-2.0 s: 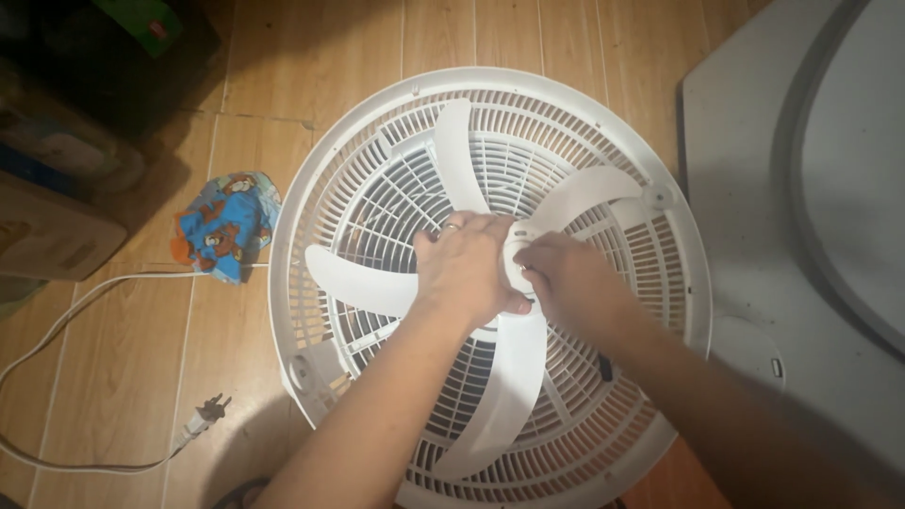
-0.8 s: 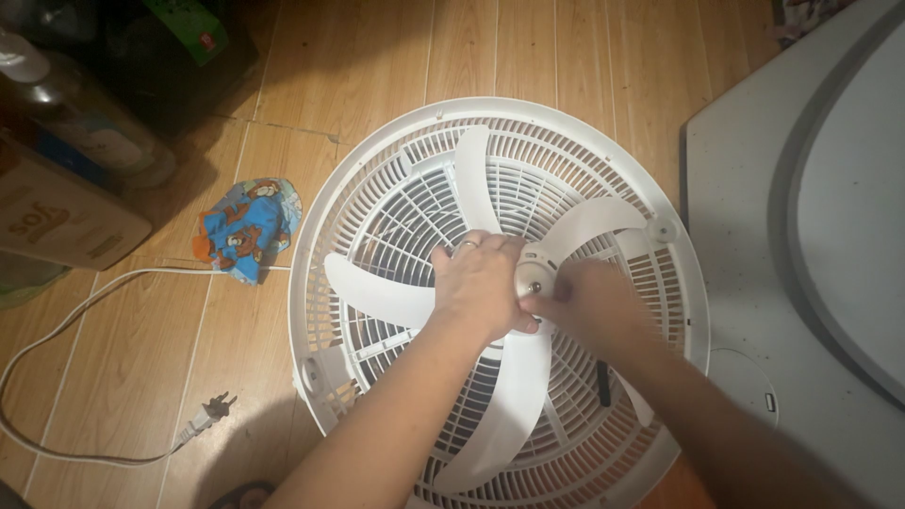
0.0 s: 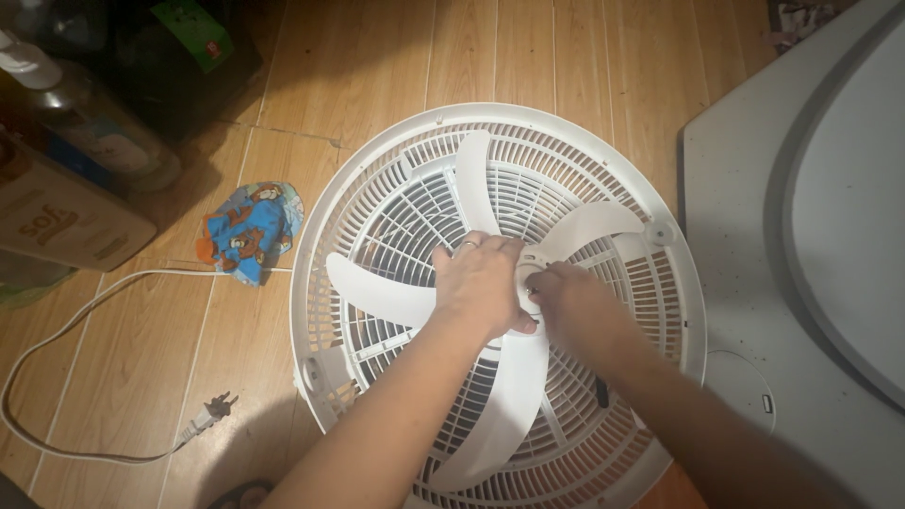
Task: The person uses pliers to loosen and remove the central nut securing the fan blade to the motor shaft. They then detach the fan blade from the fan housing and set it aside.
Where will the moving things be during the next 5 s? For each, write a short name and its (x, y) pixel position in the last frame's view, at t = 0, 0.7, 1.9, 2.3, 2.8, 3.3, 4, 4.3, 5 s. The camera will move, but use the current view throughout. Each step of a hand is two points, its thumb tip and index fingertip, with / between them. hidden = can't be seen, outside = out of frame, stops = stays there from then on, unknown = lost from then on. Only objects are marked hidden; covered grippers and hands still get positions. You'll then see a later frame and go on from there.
left hand: (530, 331)/(518, 246) (529, 331)/(516, 244) (529, 331)/(519, 244) (527, 330)/(516, 241) (528, 333)/(519, 244) (523, 334)/(518, 245) (527, 299)/(525, 279) (523, 290)/(523, 279) (522, 293)/(530, 277)

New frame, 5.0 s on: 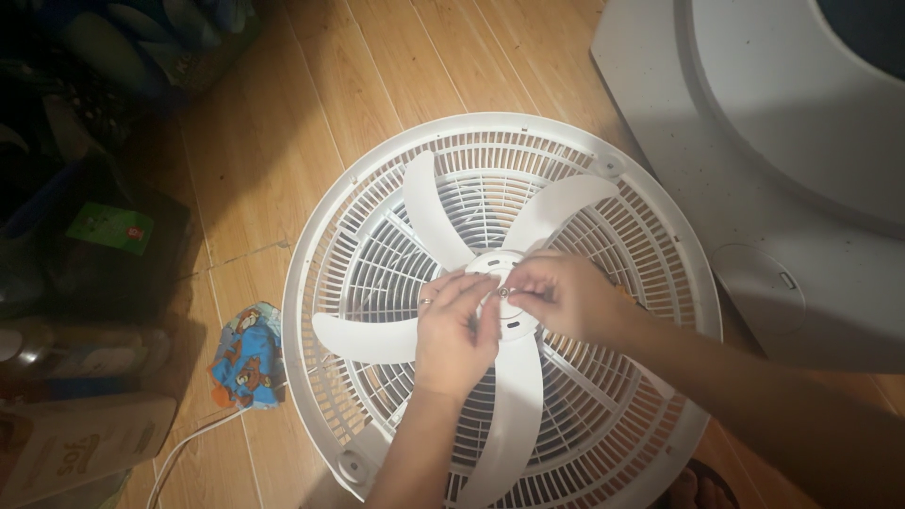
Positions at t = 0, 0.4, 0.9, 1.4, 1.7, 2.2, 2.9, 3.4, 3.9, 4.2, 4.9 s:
small metal nut: (505, 290) (502, 293) (497, 298) (499, 299) (497, 300) (494, 302) (488, 301) (495, 298) (547, 295) (579, 293) (579, 293)
left hand: (495, 302)/(495, 285) (496, 305)/(497, 290) (488, 306)/(491, 297) (482, 307)/(490, 295) (483, 307)/(490, 293) (485, 307)/(490, 295) (484, 303)/(491, 291) (473, 294)/(475, 278) (491, 274)/(513, 239) (561, 236)/(549, 198) (736, 171)/(559, 42)
right hand: (512, 302)/(507, 289) (512, 303)/(505, 288) (503, 308)/(503, 296) (507, 311)/(500, 285) (505, 316)/(506, 288) (509, 312)/(498, 284) (501, 308)/(504, 290) (504, 313)/(499, 283) (727, 239)/(700, 190) (615, 176)/(581, 153) outside

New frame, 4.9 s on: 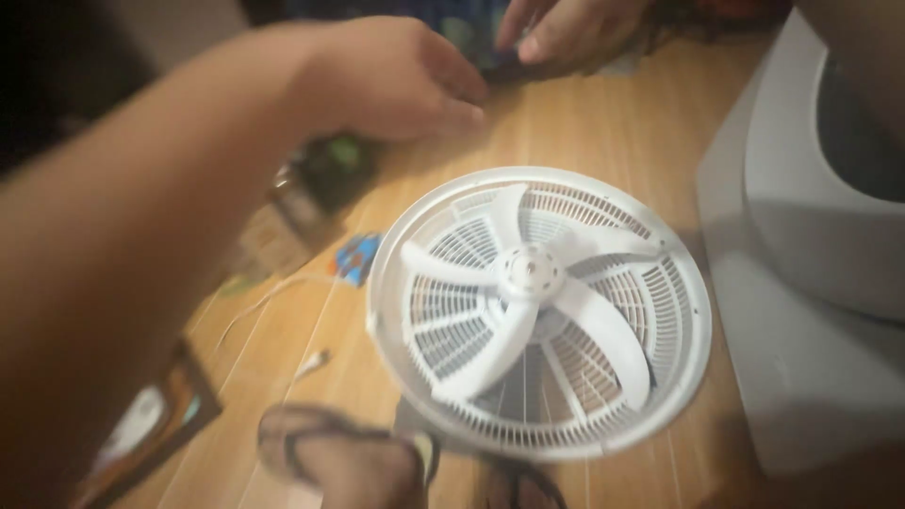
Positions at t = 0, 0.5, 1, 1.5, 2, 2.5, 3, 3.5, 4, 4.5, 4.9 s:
white five-blade fan propeller: (530, 270) (530, 270) (486, 297) (477, 290) stops
small metal nut: (530, 266) (530, 266) (530, 266) (530, 266) (467, 286) (466, 289) (465, 291) hidden hidden hidden hidden
left hand: (464, 142)/(462, 116) outside/(430, 396) (464, 293)/(458, 268) (498, 310)/(446, 270) (503, 314)/(449, 272) (501, 315)/(448, 274) stops
right hand: (531, 90)/(513, 76) (630, 256)/(584, 218) (527, 293)/(501, 282) (485, 288)/(468, 272) (486, 291)/(474, 285) (472, 297)/(485, 285) (480, 294)/(471, 289) (477, 297)/(489, 287) (476, 295)/(476, 290) (481, 295)/(470, 292) (478, 295)/(479, 291)

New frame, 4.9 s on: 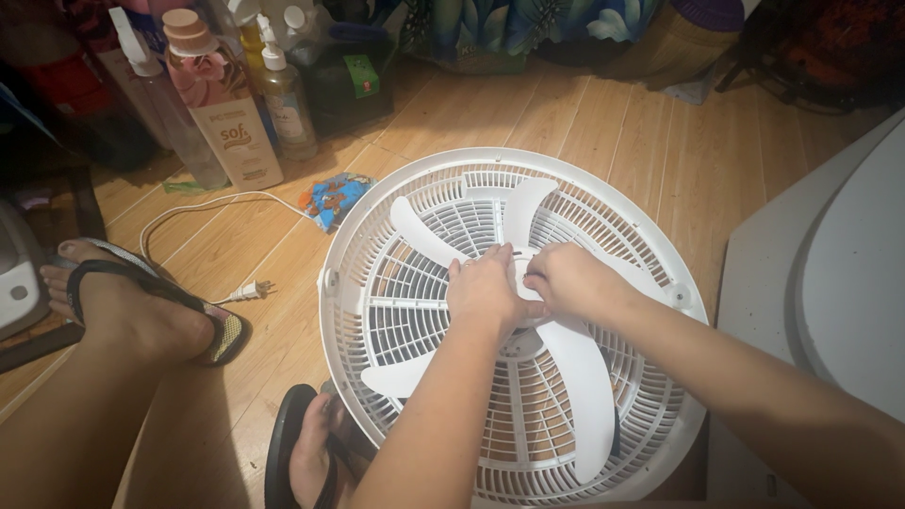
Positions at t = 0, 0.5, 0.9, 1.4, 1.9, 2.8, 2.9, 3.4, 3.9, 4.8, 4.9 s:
white five-blade fan propeller: (525, 281) (525, 281) (526, 279) (524, 277) (524, 271) (498, 269) (500, 266) (507, 273) (503, 249) (493, 251) (493, 249)
orange and black pliers: hidden hidden hidden (605, 378) (644, 351) (675, 244) (685, 241) (726, 193) (551, 254) (550, 246) (549, 247)
small metal nut: hidden hidden (528, 274) (529, 268) (529, 268) (499, 259) (497, 255) (489, 249) (489, 249) hidden hidden
round white fan grille housing: (513, 329) (513, 329) (513, 329) (513, 329) (518, 319) (488, 311) (485, 307) (477, 306) (484, 300) stops
left hand: (546, 319)/(504, 246) (546, 320)/(504, 245) (551, 321)/(504, 244) (544, 301)/(509, 235) (345, 322)/(338, 305) (307, 282)/(308, 254) (305, 280)/(308, 246) (354, 251)/(336, 229) (481, 254)/(474, 240) (495, 259)/(488, 245) (497, 258)/(484, 244)
right hand: (531, 284)/(531, 280) (529, 285)/(533, 283) (535, 278)/(550, 261) (600, 405)/(624, 407) (654, 346)/(668, 349) (669, 264)/(656, 245) (657, 272)/(654, 249) (703, 194)/(679, 214) (542, 300)/(561, 246) (558, 283)/(567, 274) (555, 287)/(558, 273)

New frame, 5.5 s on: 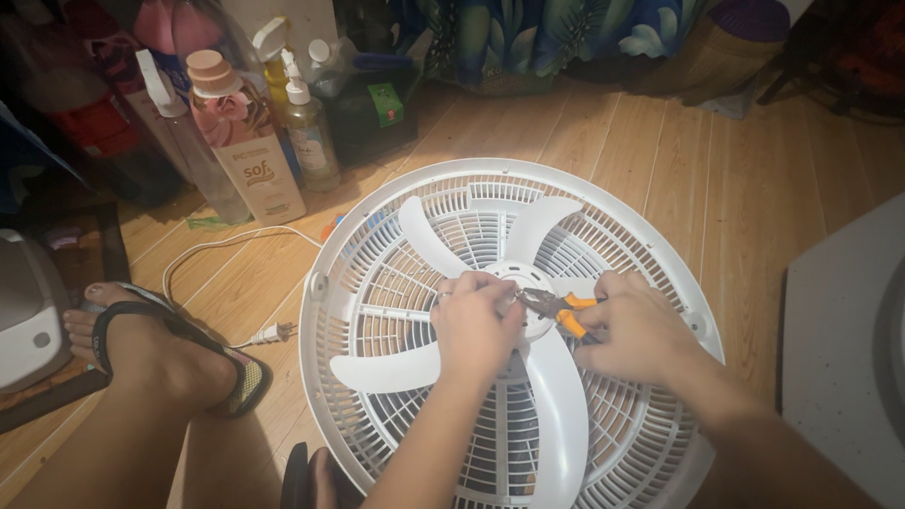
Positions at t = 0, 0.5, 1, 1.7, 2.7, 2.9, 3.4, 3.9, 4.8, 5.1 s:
white five-blade fan propeller: (515, 300) (517, 302) (518, 304) (518, 307) (520, 303) (520, 301) (530, 310) (524, 308) stops
left hand: (519, 309)/(512, 291) (512, 302)/(514, 295) (512, 304)/(516, 297) (509, 306)/(516, 297) (472, 286)/(459, 237) (471, 279)/(458, 251) (440, 299)/(425, 309) (481, 338)/(460, 291) (514, 295)/(508, 293) (509, 290)/(507, 291)
right hand: (580, 359)/(573, 322) (581, 356)/(572, 315) (585, 359)/(586, 329) (582, 349)/(597, 323) (579, 341)/(567, 291) (577, 342)/(564, 295) (575, 339)/(574, 319) (574, 339)/(578, 325) (575, 344)/(571, 311) (567, 346)/(562, 299)

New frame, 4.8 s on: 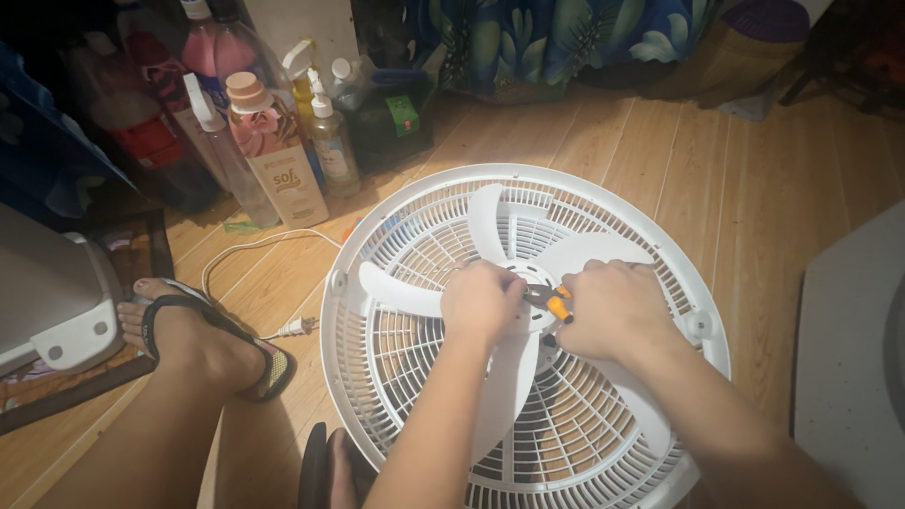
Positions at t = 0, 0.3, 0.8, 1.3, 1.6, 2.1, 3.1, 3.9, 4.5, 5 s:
orange and black pliers: (556, 301) (554, 305) (553, 307) (552, 305) (551, 310) (550, 310) (548, 310) (546, 308) (548, 307) (602, 273)
left hand: (521, 288)/(515, 287) (516, 284)/(514, 285) (518, 281)/(511, 282) (476, 254)/(447, 231) (474, 309)/(447, 296) (466, 277)/(434, 240) (480, 334)/(457, 309) (513, 387)/(475, 348) (525, 412)/(489, 374) (490, 347)/(480, 326)
right hand: (576, 334)/(574, 303) (569, 336)/(565, 292) (554, 338)/(572, 317) (561, 338)/(574, 324) (568, 340)/(576, 324) (565, 340)/(574, 323) (566, 343)/(569, 327) (561, 340)/(570, 323) (566, 337)/(573, 322) (603, 303)/(614, 277)

